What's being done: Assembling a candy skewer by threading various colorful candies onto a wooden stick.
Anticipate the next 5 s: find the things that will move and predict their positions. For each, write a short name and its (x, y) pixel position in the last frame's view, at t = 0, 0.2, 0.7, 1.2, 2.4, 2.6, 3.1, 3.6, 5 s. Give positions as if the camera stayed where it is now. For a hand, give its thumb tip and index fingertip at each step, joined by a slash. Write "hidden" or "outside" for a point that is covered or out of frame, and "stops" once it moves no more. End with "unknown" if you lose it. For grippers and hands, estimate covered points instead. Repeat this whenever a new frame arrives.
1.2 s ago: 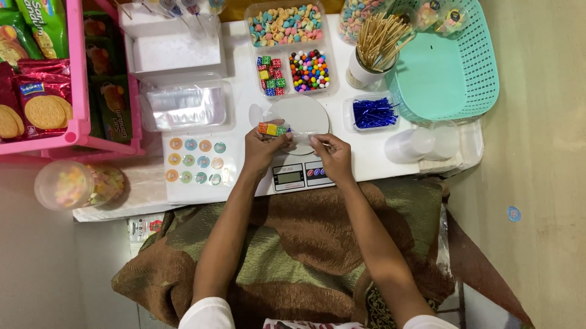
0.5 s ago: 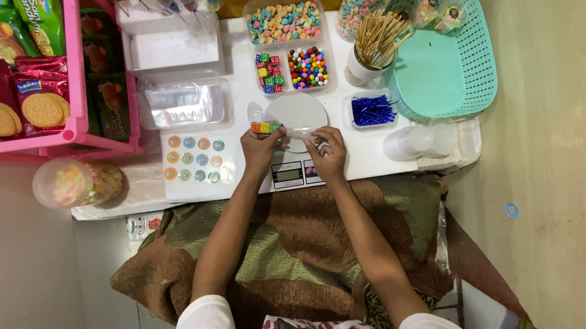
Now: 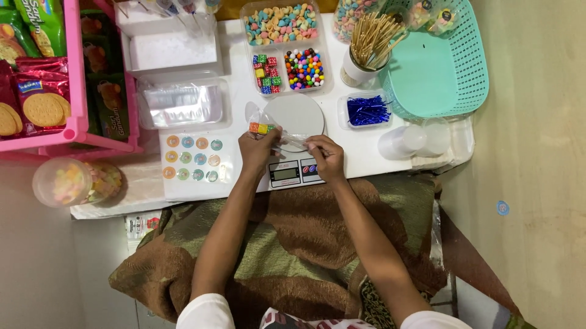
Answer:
candy skewer in clear plastic bag: (272, 132) (272, 131) (275, 132) (281, 135) (285, 137) (287, 139) (287, 138) (285, 137) (273, 132)
left hand: (282, 129)/(274, 133) (281, 128)/(272, 133) (284, 129)/(273, 134) (293, 134)/(282, 138) (298, 136)/(284, 139) (299, 137)/(285, 141) (299, 135)/(286, 139) (297, 133)/(284, 138) (283, 131)/(271, 134)
right hand: (309, 143)/(304, 146) (307, 145)/(306, 139) (296, 149)/(300, 136) (300, 149)/(300, 146) (302, 149)/(305, 147) (302, 148)/(305, 146) (305, 147)/(307, 142) (297, 153)/(307, 133) (317, 144)/(321, 139)

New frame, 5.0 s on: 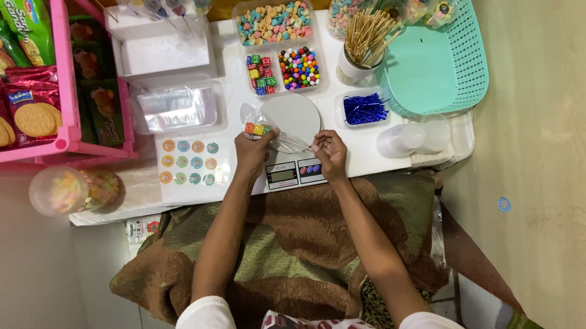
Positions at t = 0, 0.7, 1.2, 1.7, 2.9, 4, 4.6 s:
candy skewer in clear plastic bag: (268, 133) (279, 138) (290, 151) (289, 147) (293, 142) (288, 138) (287, 137)
left hand: (277, 131)/(266, 135) (290, 143)/(278, 143) (295, 158)/(289, 164) (283, 133)/(288, 139) (275, 167)/(266, 155) (279, 160)/(274, 160) (279, 154)/(285, 152)
right hand: (313, 143)/(317, 138) (299, 147)/(306, 143) (304, 142)/(298, 134) (299, 129)/(297, 127) (299, 133)/(300, 125) (285, 138)/(288, 128) (285, 138)/(289, 128)

